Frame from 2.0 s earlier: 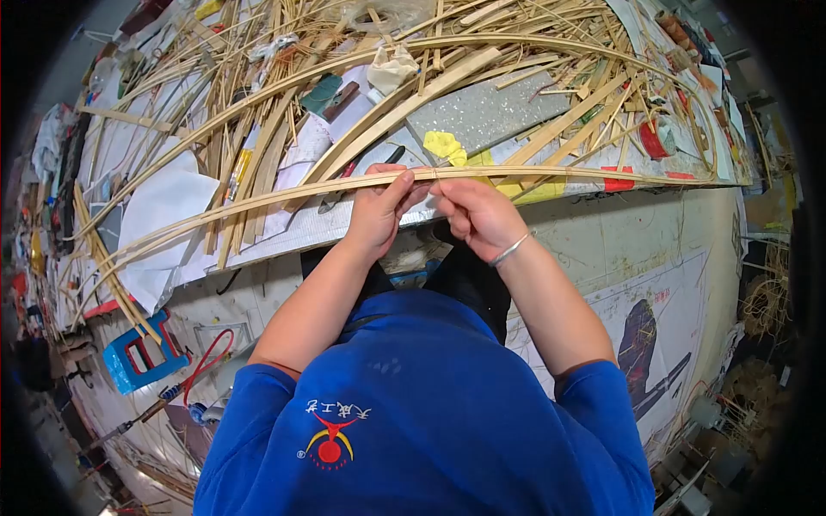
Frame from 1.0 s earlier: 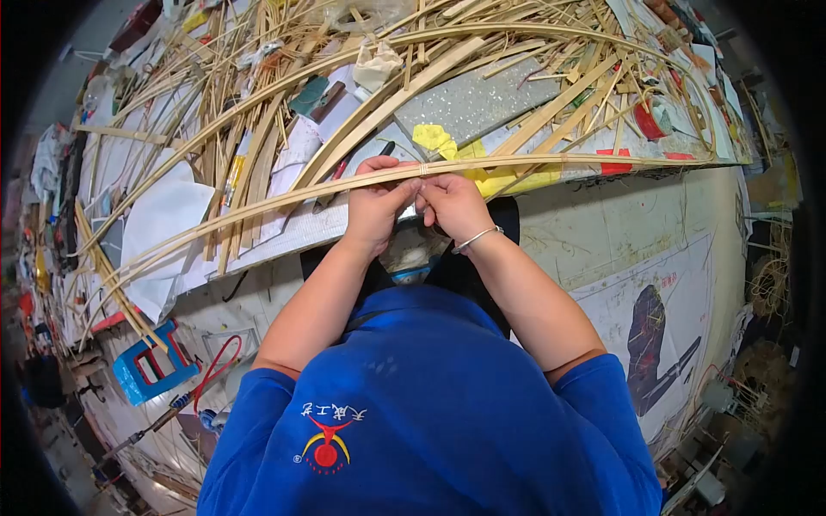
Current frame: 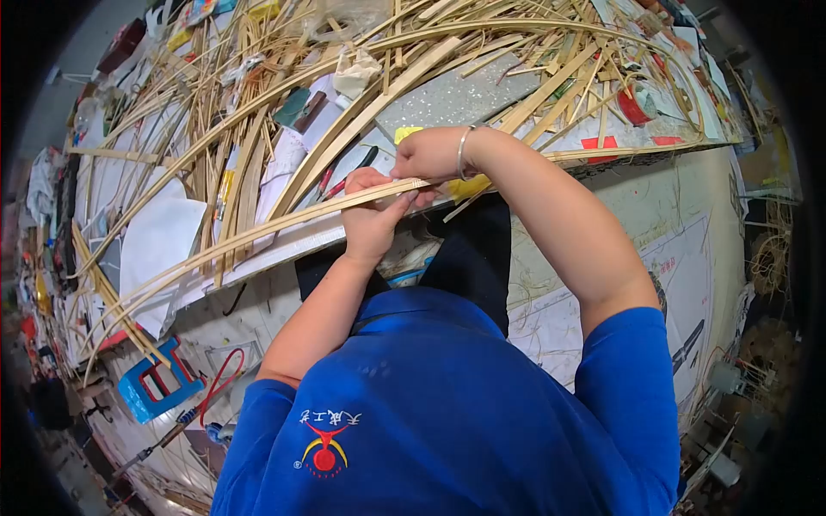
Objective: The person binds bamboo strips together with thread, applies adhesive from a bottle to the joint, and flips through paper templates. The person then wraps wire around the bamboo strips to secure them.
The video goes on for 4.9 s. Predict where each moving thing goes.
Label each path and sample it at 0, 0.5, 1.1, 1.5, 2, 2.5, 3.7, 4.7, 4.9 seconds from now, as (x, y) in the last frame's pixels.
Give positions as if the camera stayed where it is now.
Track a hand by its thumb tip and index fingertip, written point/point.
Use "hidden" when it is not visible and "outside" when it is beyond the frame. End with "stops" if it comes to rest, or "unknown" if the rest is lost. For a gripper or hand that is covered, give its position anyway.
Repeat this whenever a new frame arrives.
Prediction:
long bundle of curved bamboo strips: (416, 183) (415, 177) (398, 172) (402, 175) (414, 174) (402, 177) (404, 178) (407, 181) (412, 181)
thin binding thread: (416, 182) (413, 172) (398, 176) (402, 182) (411, 183) (401, 181) (403, 182) (409, 181) (412, 177)
left hand: (409, 194)/(388, 182) (407, 192)/(385, 175) (389, 180)/(382, 171) (393, 200)/(391, 209) (406, 188)/(407, 177) (401, 167)/(397, 165) (403, 168)/(405, 174) stops
right hand: (395, 173)/(406, 182) (405, 146)/(403, 137) (412, 189)/(410, 182) (413, 196)/(415, 189) (413, 203)/(417, 195) (408, 190)/(406, 191) (404, 186)/(395, 182) (415, 202)/(417, 199) (419, 185)/(430, 174)

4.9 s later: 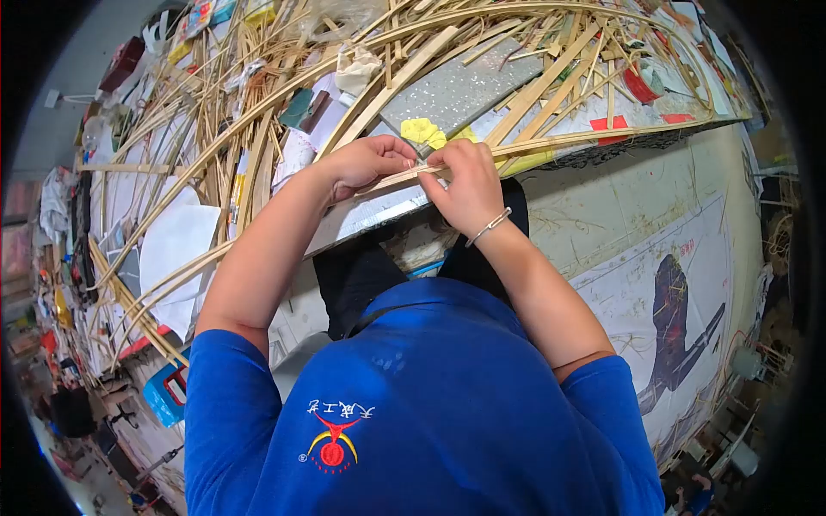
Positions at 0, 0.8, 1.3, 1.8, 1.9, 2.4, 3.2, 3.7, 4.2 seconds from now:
right hand: (427, 175)/(437, 164) (413, 168)/(422, 167) (409, 172)/(423, 168) (414, 171)/(421, 168) (412, 173)/(419, 166) (411, 172)/(415, 162) (407, 175)/(414, 163) (406, 168)/(415, 166) (410, 167)/(417, 167)

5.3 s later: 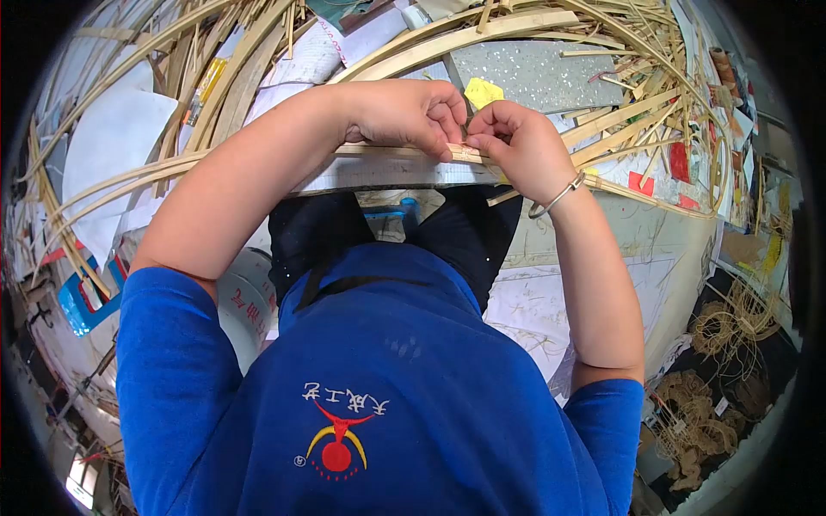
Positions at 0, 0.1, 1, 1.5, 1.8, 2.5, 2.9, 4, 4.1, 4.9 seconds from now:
long bundle of curved bamboo strips: (462, 154) (462, 154) (458, 153) (456, 154) (462, 154) (461, 152) (459, 151) (458, 151) (460, 152) (478, 159)
thin binding thread: (463, 144) (463, 145) (458, 144) (455, 140) (461, 140) (461, 145) (459, 142) (456, 144) (459, 144) (480, 150)
left hand: (446, 161)/(461, 131) (446, 162)/(462, 132) (444, 161)/(462, 131) (442, 159)/(456, 129) (442, 159)/(459, 128) (442, 159)/(458, 126) (441, 158)/(458, 126) (441, 156)/(453, 129) (442, 156)/(449, 135) (470, 152)/(470, 143)
right hand: (475, 140)/(478, 136) (474, 138)/(477, 133) (476, 144)/(468, 136) (478, 144)/(466, 135) (477, 140)/(470, 132) (485, 140)/(481, 136) (474, 145)/(467, 137) (467, 138)/(472, 132) (466, 137)/(472, 132) (486, 154)/(495, 141)

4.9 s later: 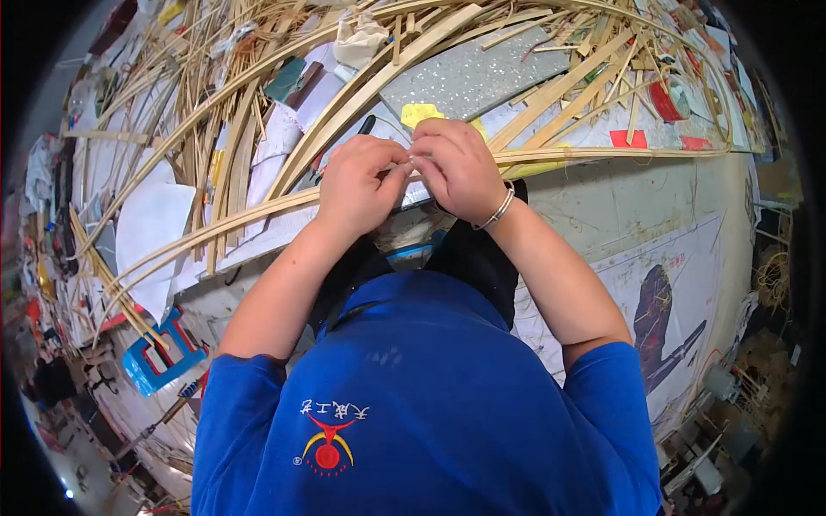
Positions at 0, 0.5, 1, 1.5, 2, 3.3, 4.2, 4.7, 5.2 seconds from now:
long bundle of curved bamboo strips: (413, 172) (420, 171) (435, 172) (427, 173) (415, 175) (413, 174) stops
small white glue bottle: hidden hidden hidden (687, 91) (676, 90) (453, 167) (440, 168) (434, 170) (418, 179)
left hand: (406, 168)/(404, 161) (410, 177)/(413, 167) (413, 179)/(412, 171) (414, 183)/(409, 175) (409, 180)/(408, 174) (410, 186)/(407, 181) (407, 193)/(407, 188) (407, 201)/(396, 203) (404, 199)/(386, 197)
right hand: (418, 165)/(417, 151) (430, 185)/(430, 176) (659, 113)/(670, 113) (668, 95)/(675, 101) (678, 92)/(691, 101) (449, 195)/(452, 170) (445, 186)/(448, 167) (449, 192)/(453, 173) (443, 200)/(447, 180)

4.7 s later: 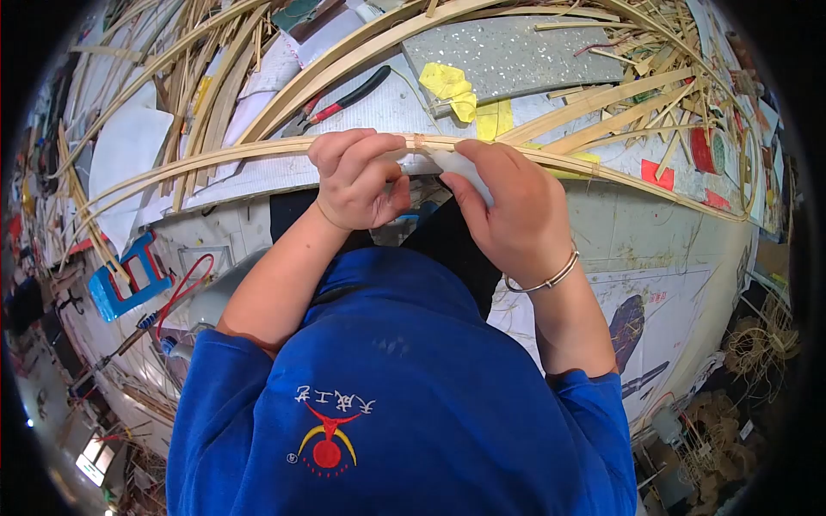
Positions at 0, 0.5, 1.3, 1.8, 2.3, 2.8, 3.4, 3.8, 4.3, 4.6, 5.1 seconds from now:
long bundle of curved bamboo strips: (417, 142) (416, 141) (416, 142) (428, 141) (415, 144) (416, 157) (434, 170) (441, 173) (436, 165) (433, 162) (418, 167)
small white glue bottle: (462, 169) (431, 179) (520, 154) (744, 169) (731, 163) (759, 235) hidden hidden hidden hidden hidden
left hand: (405, 175)/(391, 174) (402, 173)/(380, 165) (396, 168)/(380, 164) (409, 164)/(410, 159) (426, 198)/(413, 180) (420, 192)/(413, 186) (427, 192)/(422, 184) (428, 196)/(424, 186) (426, 189)/(424, 182) (425, 187)/(423, 180) (420, 176)/(409, 176)
right hand: (458, 179)/(469, 158) (448, 186)/(459, 164) (492, 156)/(503, 129) (729, 160)/(739, 171) (720, 172)/(734, 180) (494, 267)/(493, 269) (406, 281)/(427, 292) (392, 258)/(410, 260) (413, 258)/(429, 266) (412, 267)/(428, 275) (422, 278)/(438, 287)

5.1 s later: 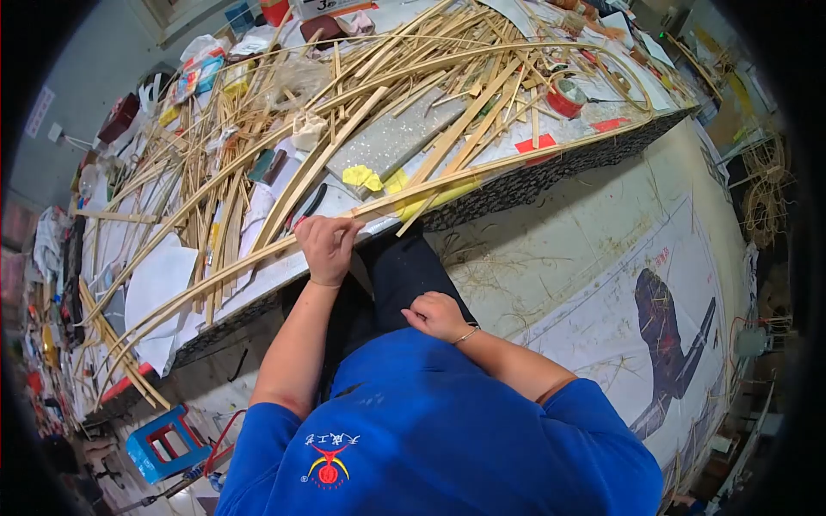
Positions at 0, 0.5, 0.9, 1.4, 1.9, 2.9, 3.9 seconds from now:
long bundle of curved bamboo strips: (354, 218) (353, 214) (338, 216) (349, 212) (321, 226) (393, 170) (299, 223)
left hand: (358, 224)/(350, 225) (354, 226)/(352, 219) (343, 230)/(333, 217) (243, 262)/(223, 251) (231, 278)/(216, 268) (218, 252)/(204, 249) (248, 258)/(234, 252)
right hand: (405, 312)/(421, 315) (403, 306)/(418, 308) (401, 298)/(414, 301) (393, 287)/(406, 292) (390, 292)/(404, 298) (407, 283)/(417, 289) (400, 281)/(412, 287)

